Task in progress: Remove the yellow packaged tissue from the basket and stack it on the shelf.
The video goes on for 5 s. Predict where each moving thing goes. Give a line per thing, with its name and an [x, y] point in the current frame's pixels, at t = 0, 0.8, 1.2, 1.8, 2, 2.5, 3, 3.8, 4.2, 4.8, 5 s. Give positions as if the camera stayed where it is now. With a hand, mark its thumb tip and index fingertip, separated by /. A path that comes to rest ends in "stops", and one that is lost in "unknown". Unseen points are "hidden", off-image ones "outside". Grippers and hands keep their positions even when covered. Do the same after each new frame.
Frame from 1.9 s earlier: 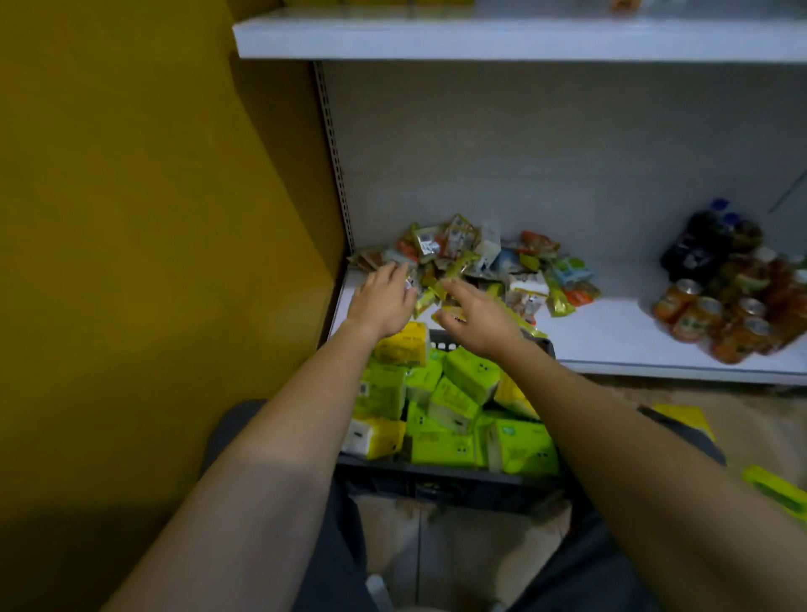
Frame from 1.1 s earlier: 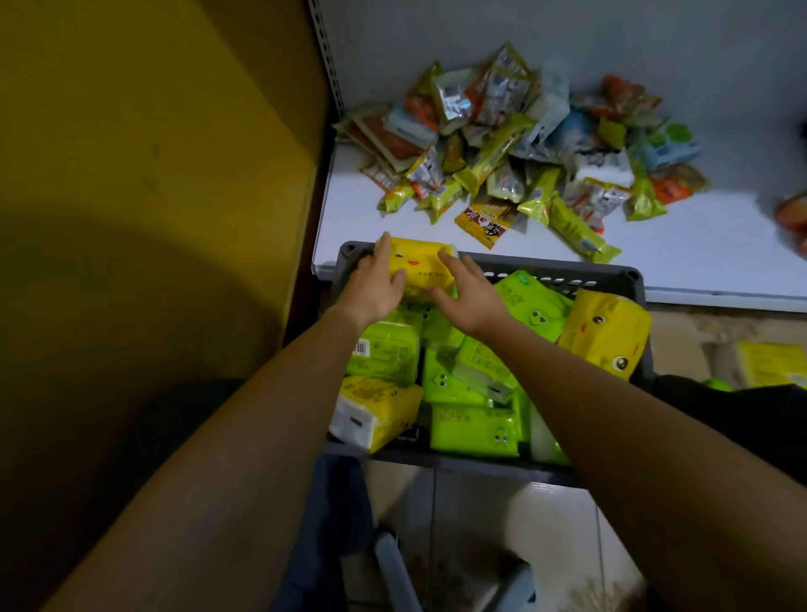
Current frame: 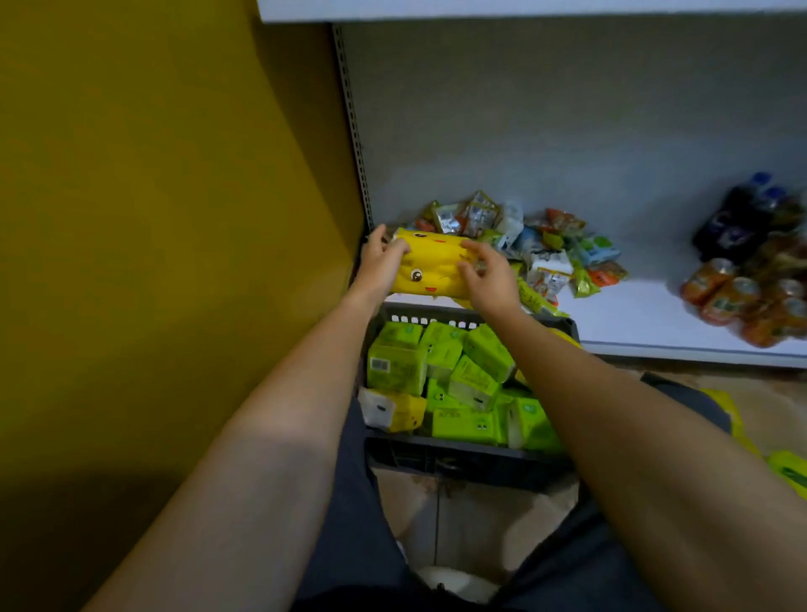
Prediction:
yellow tissue pack: [431, 264] outside outside outside outside outside outside stops
yellow tissue pack: [564, 337] [564, 337] [564, 337] [564, 337] [564, 337] [564, 337] [564, 337] [564, 337] [564, 337] [554, 357] [549, 363]
left hand: [411, 244]/[388, 225] outside outside outside outside outside outside [467, 232]/[446, 206] [518, 352]/[500, 330] [539, 362]/[525, 341] [529, 372]/[512, 362]
right hand: [459, 260]/[460, 243] outside outside outside outside outside outside [489, 261]/[487, 227] [545, 364]/[546, 340] [566, 361]/[567, 332] [564, 354]/[564, 343]

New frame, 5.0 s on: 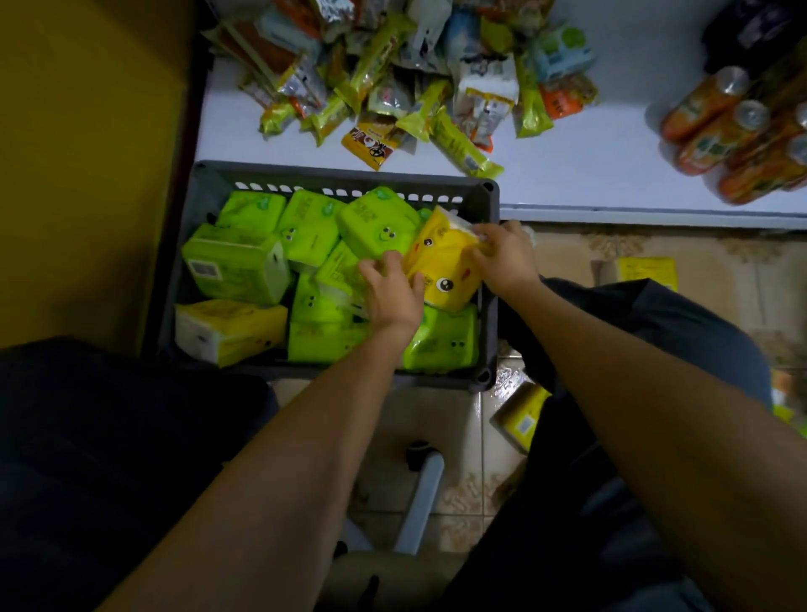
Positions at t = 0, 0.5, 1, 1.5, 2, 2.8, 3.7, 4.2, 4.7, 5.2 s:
yellow tissue pack: [445, 260] [425, 250] [52, 22] hidden hidden hidden hidden hidden hidden hidden
left hand: [418, 273]/[398, 256] [391, 242]/[360, 227] outside unknown
right hand: [469, 243]/[474, 223] [464, 215]/[469, 216] outside unknown

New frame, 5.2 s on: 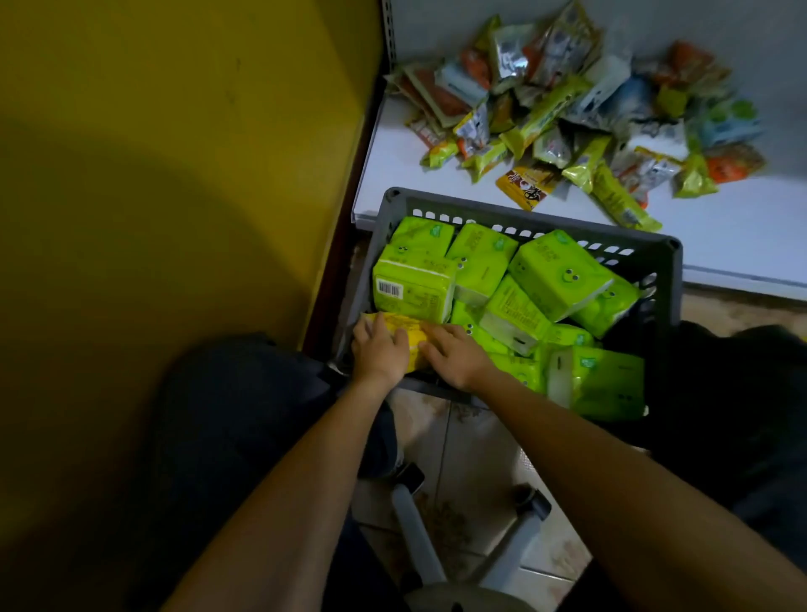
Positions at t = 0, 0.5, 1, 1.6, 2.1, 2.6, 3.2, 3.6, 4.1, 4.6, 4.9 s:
yellow tissue pack: [401, 341] [417, 344] [503, 325] hidden hidden hidden hidden hidden hidden outside outside
left hand: [398, 324]/[375, 309] [402, 320]/[375, 298] [453, 263]/[444, 242] unknown
right hand: [421, 343]/[424, 321] [423, 331]/[440, 310] [519, 257]/[550, 222] unknown

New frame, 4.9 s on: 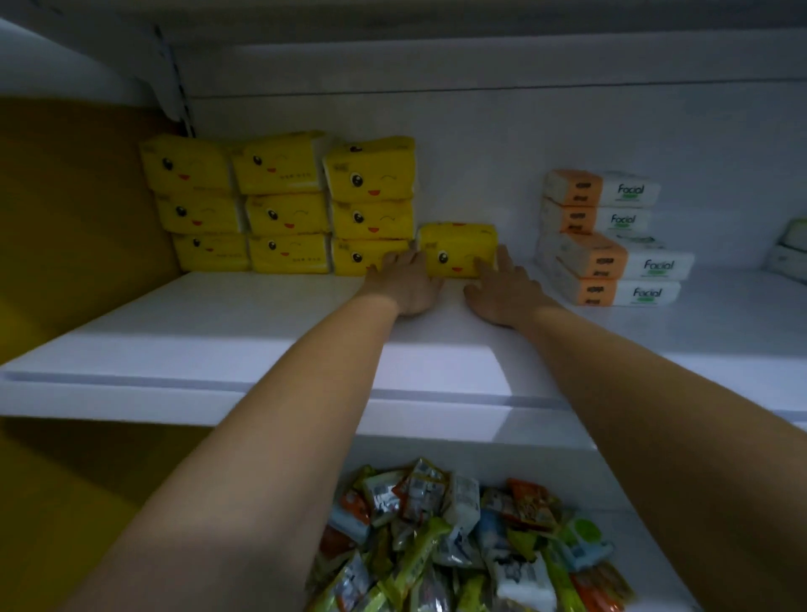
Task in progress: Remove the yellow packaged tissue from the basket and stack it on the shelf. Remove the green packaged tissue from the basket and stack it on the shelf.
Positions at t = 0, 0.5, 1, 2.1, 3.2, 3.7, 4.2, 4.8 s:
left hand: [440, 272]/[422, 245] [396, 540]/[384, 433] outside outside unknown
right hand: [467, 283]/[475, 253] [470, 516]/[476, 417] outside outside unknown

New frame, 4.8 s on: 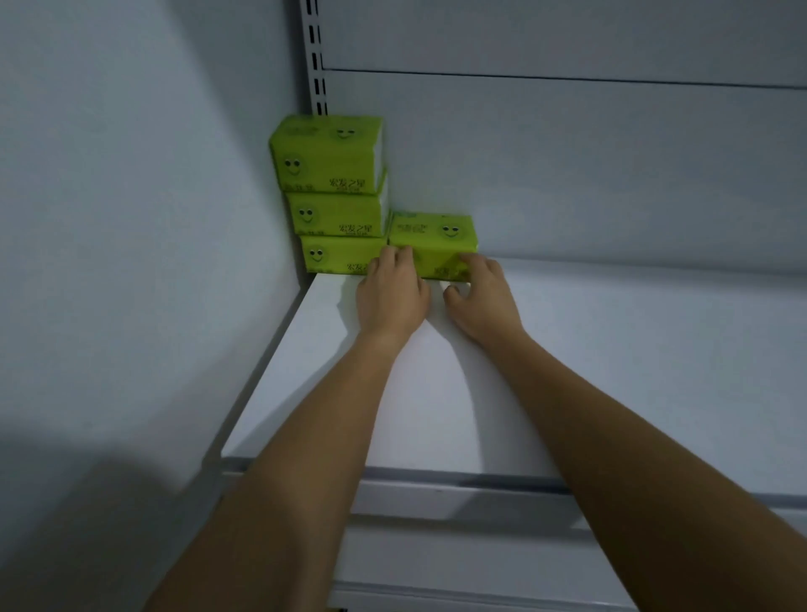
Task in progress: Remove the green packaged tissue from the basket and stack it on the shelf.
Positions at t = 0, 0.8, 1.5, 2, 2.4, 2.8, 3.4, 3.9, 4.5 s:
green tissue pack: outside outside outside outside outside outside outside outside [561, 270]
left hand: [415, 273]/[403, 247] outside/[487, 545] outside outside outside outside outside outside [505, 274]/[490, 242]
right hand: [450, 286]/[458, 255] outside outside outside outside outside outside outside [553, 324]/[605, 235]

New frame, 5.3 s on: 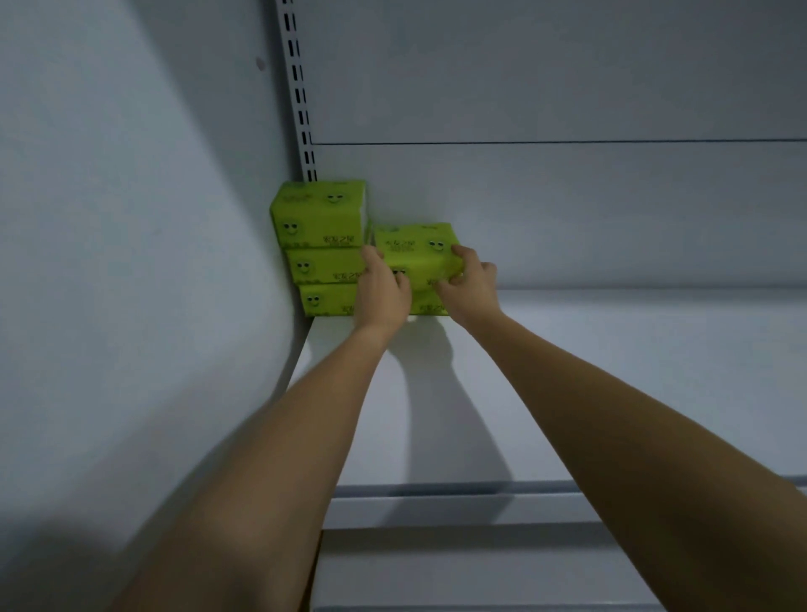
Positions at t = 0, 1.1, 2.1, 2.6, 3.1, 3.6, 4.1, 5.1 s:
green tissue pack: outside outside outside outside outside outside [623, 565] [420, 218]
left hand: [397, 273]/[380, 257] outside outside outside outside outside outside/[491, 519] [394, 232]/[371, 194]
right hand: [442, 280]/[453, 244] outside outside outside outside outside outside/[752, 518] [428, 251]/[454, 214]

